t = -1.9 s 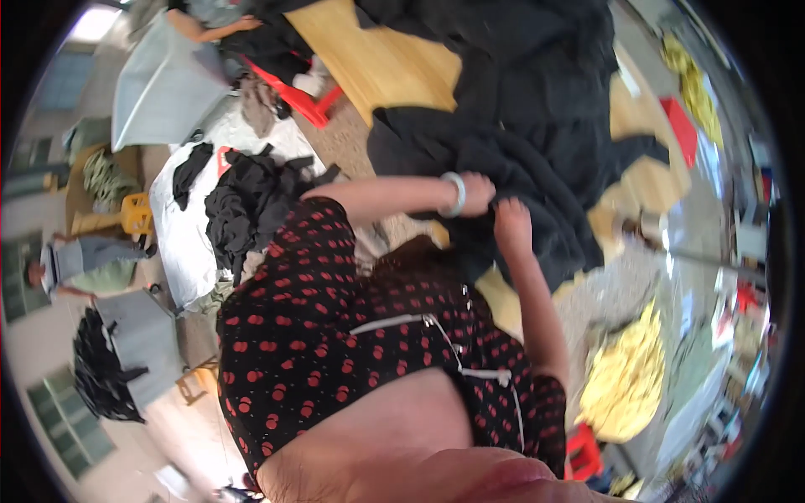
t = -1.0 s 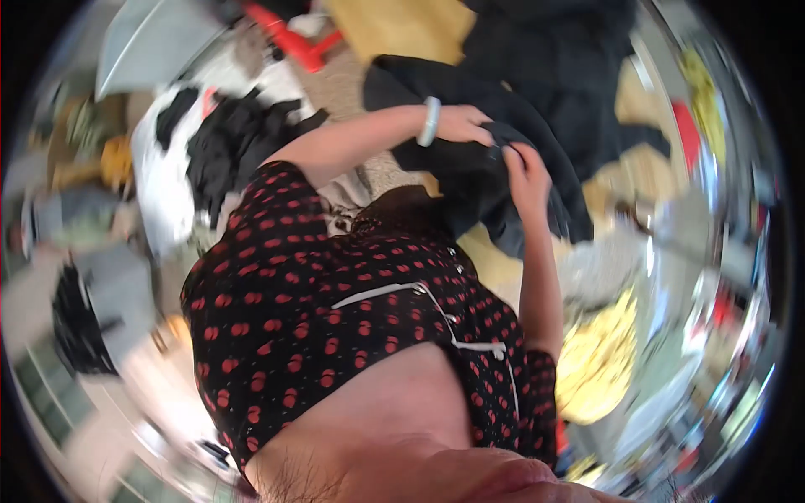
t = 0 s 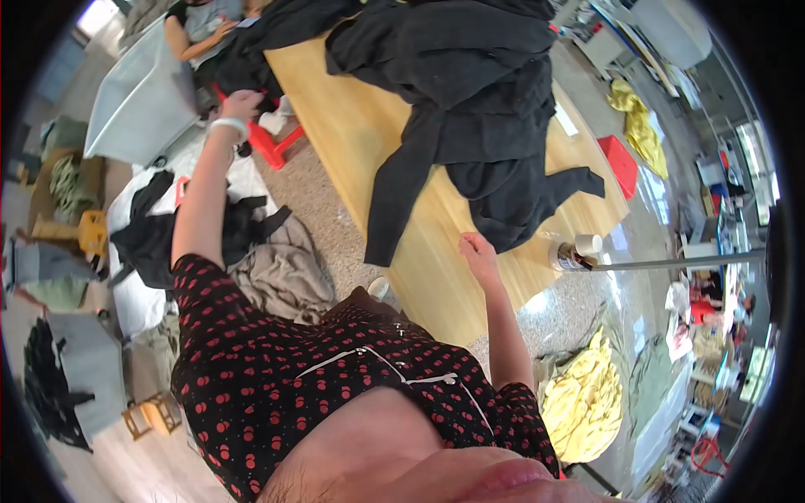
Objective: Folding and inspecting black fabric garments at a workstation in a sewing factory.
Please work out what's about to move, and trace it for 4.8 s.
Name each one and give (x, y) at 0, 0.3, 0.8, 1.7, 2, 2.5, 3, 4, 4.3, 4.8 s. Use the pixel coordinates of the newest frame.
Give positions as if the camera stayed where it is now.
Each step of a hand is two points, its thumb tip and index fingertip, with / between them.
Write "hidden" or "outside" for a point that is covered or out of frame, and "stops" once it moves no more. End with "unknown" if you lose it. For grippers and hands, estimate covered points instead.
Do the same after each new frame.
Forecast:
black buttoned jacket: (465, 50) (465, 50) (466, 52) (450, 50) (453, 48) (455, 55) (456, 58) (567, 209) (572, 294) (466, 241)
left hand: (251, 100)/(250, 100) (428, 51)/(416, 25) (456, 65)/(459, 66) (434, 111)/(439, 110) (429, 110)/(433, 111) (369, 50)/(372, 65) outside (495, 99)/(505, 47) (519, 231)/(546, 210) (417, 212)/(424, 201)
right hand: (459, 241)/(459, 237) (461, 267)/(461, 266) (456, 260)/(455, 260) (508, 22)/outside (509, 28)/(515, 21) (546, 67)/(546, 57) (519, 120)/(522, 112) (640, 304)/(635, 264) (613, 377)/(619, 335) (533, 288)/(530, 284)

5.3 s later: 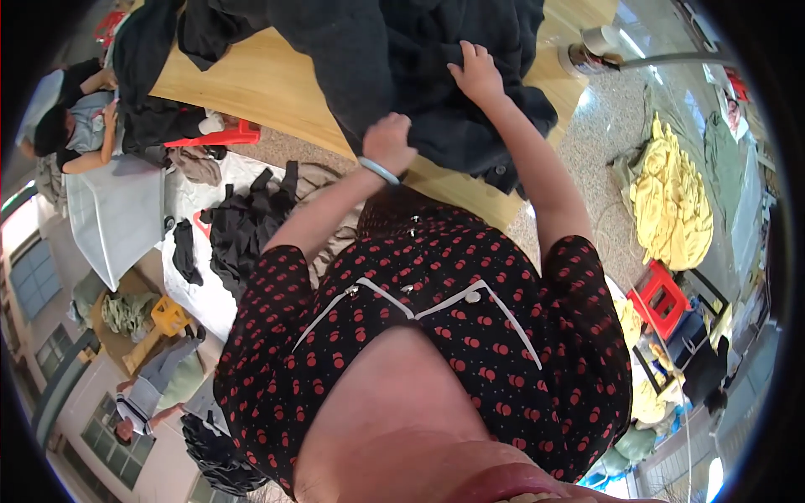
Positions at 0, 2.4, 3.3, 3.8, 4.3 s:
black buttoned jacket: (421, 101) (423, 87) (386, 106) (425, 117) (432, 107)
left hand: (409, 146)/(405, 131) outside (192, 71)/(198, 60) (482, 88)/(478, 67) (408, 103)/(395, 95)
right hand: (451, 66)/(462, 46) (501, 89)/(496, 79) (458, 179)/(460, 165) (496, 174)/(495, 158) (496, 149)/(497, 145)

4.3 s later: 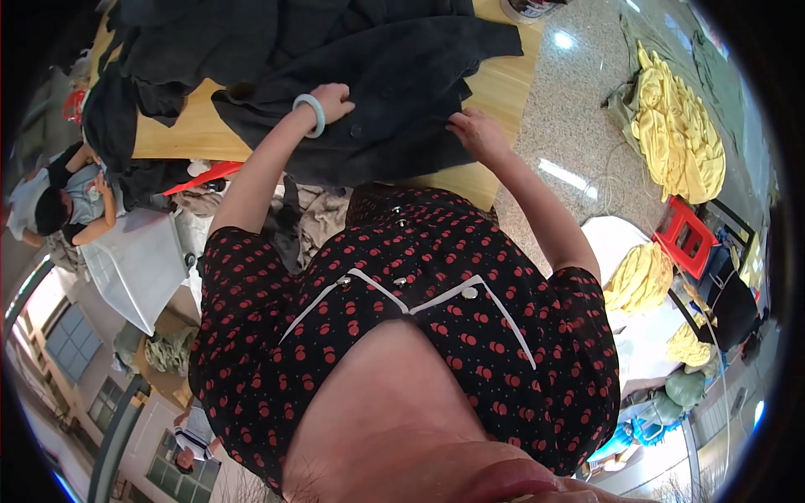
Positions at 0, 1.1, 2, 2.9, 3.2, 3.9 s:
black buttoned jacket: (377, 103) (363, 94) (356, 98) (349, 96) (355, 96) (345, 99)
left hand: (355, 106)/(342, 101) (424, 53)/(425, 52) (428, 58)/(413, 46) (417, 74)/(413, 66) (427, 78)/(423, 66) (423, 60)/(412, 45)
right hand: (453, 128)/(453, 122) (446, 70)/(442, 61) (440, 67)/(439, 53) (442, 70)/(436, 64) (448, 75)/(446, 69) (441, 83)/(438, 77)

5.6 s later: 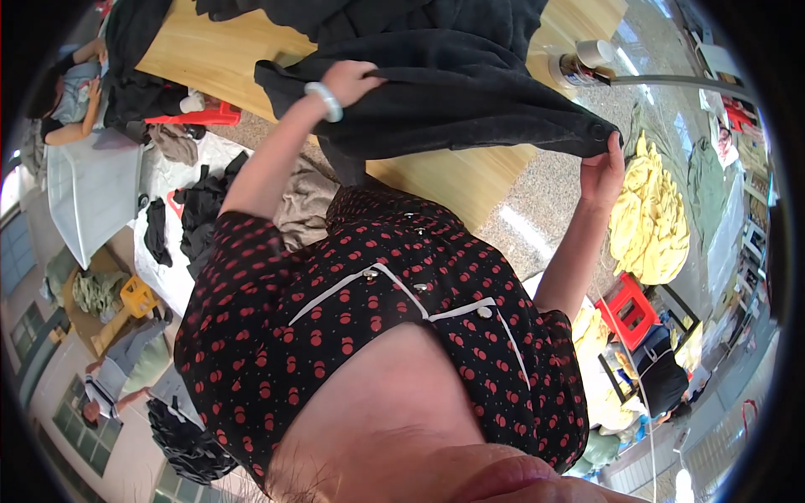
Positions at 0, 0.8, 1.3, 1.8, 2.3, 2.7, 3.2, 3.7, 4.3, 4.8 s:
black buttoned jacket: (434, 101) (419, 112) (413, 102) (404, 101) (404, 95) (394, 93) (398, 98) (410, 104) (407, 110) (401, 95)
left hand: (378, 81)/(376, 76) (418, 97)/(414, 88) (460, 116)/(455, 106) (465, 105)/(456, 103) (464, 110)/(459, 107) (465, 117)/(457, 109) (459, 118)/(457, 117) (465, 111)/(461, 106) (414, 106)/(405, 99) (419, 98)/(412, 97)
right hand: (617, 139)/(604, 125) (479, 116)/(483, 101) (468, 128)/(469, 124) (471, 122)/(468, 115) (476, 118)/(473, 109) (475, 116)/(472, 108) (478, 118)/(472, 110) (483, 115)/(481, 103) (419, 126)/(420, 114) (427, 109)/(425, 104)

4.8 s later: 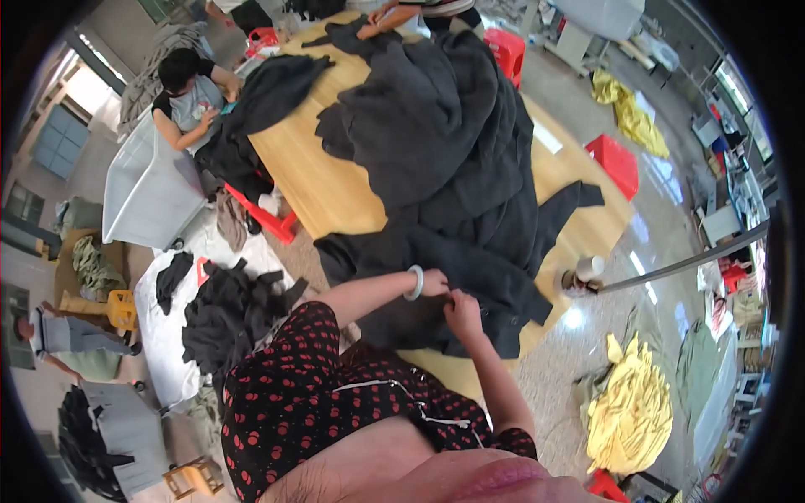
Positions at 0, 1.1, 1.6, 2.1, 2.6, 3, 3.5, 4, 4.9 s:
black buttoned jacket: (434, 287) (411, 285) (419, 282) (417, 291) (417, 296) (417, 289) (418, 286) (411, 286) (396, 292)
left hand: (446, 293)/(441, 291) (445, 301)/(445, 298) (454, 303)/(453, 297) (412, 268)/(409, 268) (408, 284)/(401, 276) (410, 281)/(404, 277) (418, 281)/(415, 278) (424, 282)/(420, 276) (422, 292)/(425, 287)
right hand: (450, 304)/(450, 300) (458, 305)/(459, 305) (465, 300)/(465, 294) (436, 286)/(437, 273) (412, 298)/(412, 292) (416, 298)/(414, 296) (422, 290)/(425, 280) (429, 286)/(433, 283) (432, 292)/(431, 286)

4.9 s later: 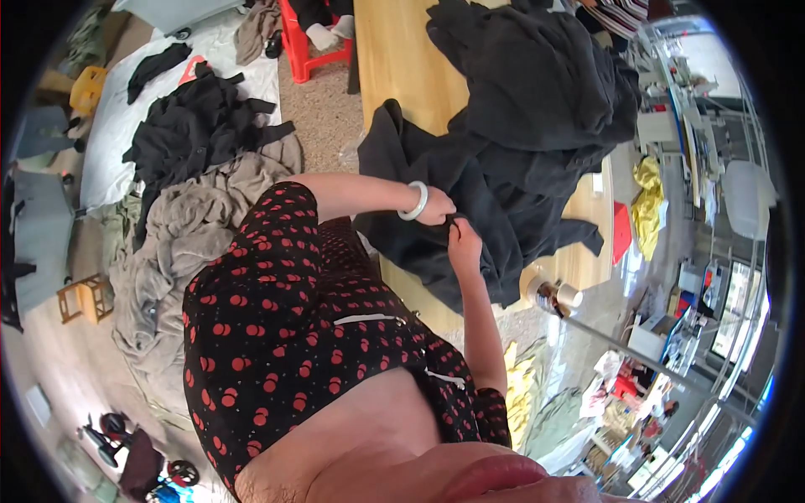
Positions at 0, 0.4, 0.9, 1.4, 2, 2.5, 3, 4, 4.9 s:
black buttoned jacket: (434, 207) (438, 220) (210, 71) (247, 123) stops
black buttoned jacket: hidden hidden hidden (537, 93) (551, 81) (477, 154) (486, 242) (443, 193) (422, 171)
left hand: (442, 219)/(444, 215) (468, 221)/(467, 211) (108, 33)/(120, 29) (283, 59)/(288, 60) (435, 108)/(428, 111) (448, 34)/(480, 59) (447, 184)/(446, 194) (469, 141)/(463, 119) (425, 218)/(416, 202)
right hand: (455, 227)/(456, 221) (489, 229)/(493, 224) (500, 253)/(501, 248) (528, 204)/(529, 202) (581, 115)/(581, 107) (566, 301)/(561, 298) (556, 370)/(574, 370) (480, 217)/(481, 209) (450, 136)/(452, 129)

